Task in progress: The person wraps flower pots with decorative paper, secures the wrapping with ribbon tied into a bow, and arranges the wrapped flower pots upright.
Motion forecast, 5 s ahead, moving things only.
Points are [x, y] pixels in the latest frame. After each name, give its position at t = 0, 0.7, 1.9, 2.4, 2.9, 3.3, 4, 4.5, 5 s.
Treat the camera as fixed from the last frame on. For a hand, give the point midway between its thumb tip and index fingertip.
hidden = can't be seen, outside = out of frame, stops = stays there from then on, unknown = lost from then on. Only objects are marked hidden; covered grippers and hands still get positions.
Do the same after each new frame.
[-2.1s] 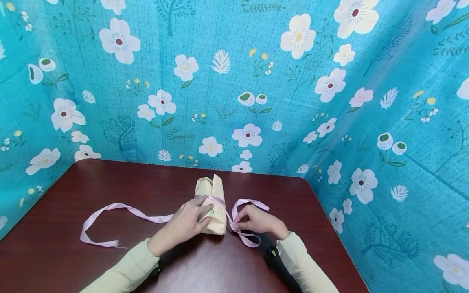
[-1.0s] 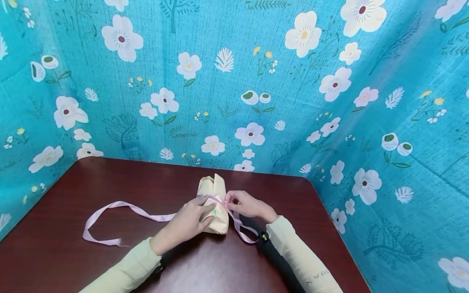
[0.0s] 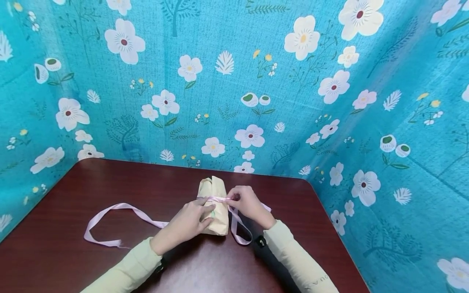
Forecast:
left hand: [218, 214] [218, 214] [219, 214] [219, 212] [208, 200] [203, 200] [190, 204] [192, 202] [197, 173]
right hand: [229, 202] [248, 203] unknown

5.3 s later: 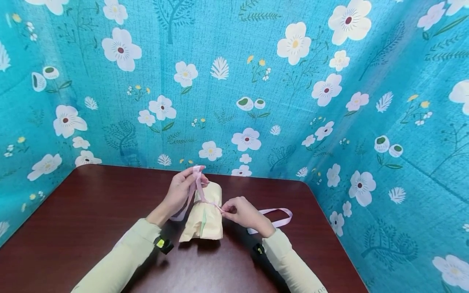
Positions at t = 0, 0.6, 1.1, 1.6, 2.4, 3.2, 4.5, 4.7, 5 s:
pink satin ribbon: [207, 202] [211, 200] [216, 197] [214, 200] [213, 198] [211, 196] stops
left hand: [205, 170] [216, 178] [223, 188] [222, 190] [216, 190] [216, 191] [213, 185] [210, 184] [202, 181]
right hand: [225, 216] [228, 207] [226, 189] [214, 191] [221, 196] [217, 198] [222, 194] [224, 196] [229, 197]

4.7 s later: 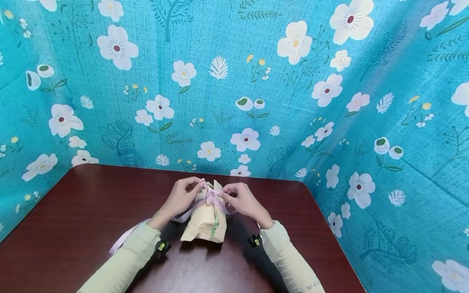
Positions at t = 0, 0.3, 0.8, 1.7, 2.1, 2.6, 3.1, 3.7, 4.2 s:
flower pot wrapped in cream paper: [207, 213] [207, 213] [207, 213] [207, 213] [207, 213] [207, 213] [208, 213] [206, 208] [206, 192]
pink satin ribbon: [211, 196] [210, 195] [211, 198] [208, 205] [209, 206] [209, 204] [209, 203] [207, 200] [206, 200]
left hand: [208, 185] [200, 183] [191, 185] [178, 202] [180, 207] [191, 208] [204, 209] [204, 205] [203, 189]
right hand: [223, 197] [228, 199] [235, 205] [240, 218] [238, 217] [234, 205] [220, 215] [215, 208] [215, 192]

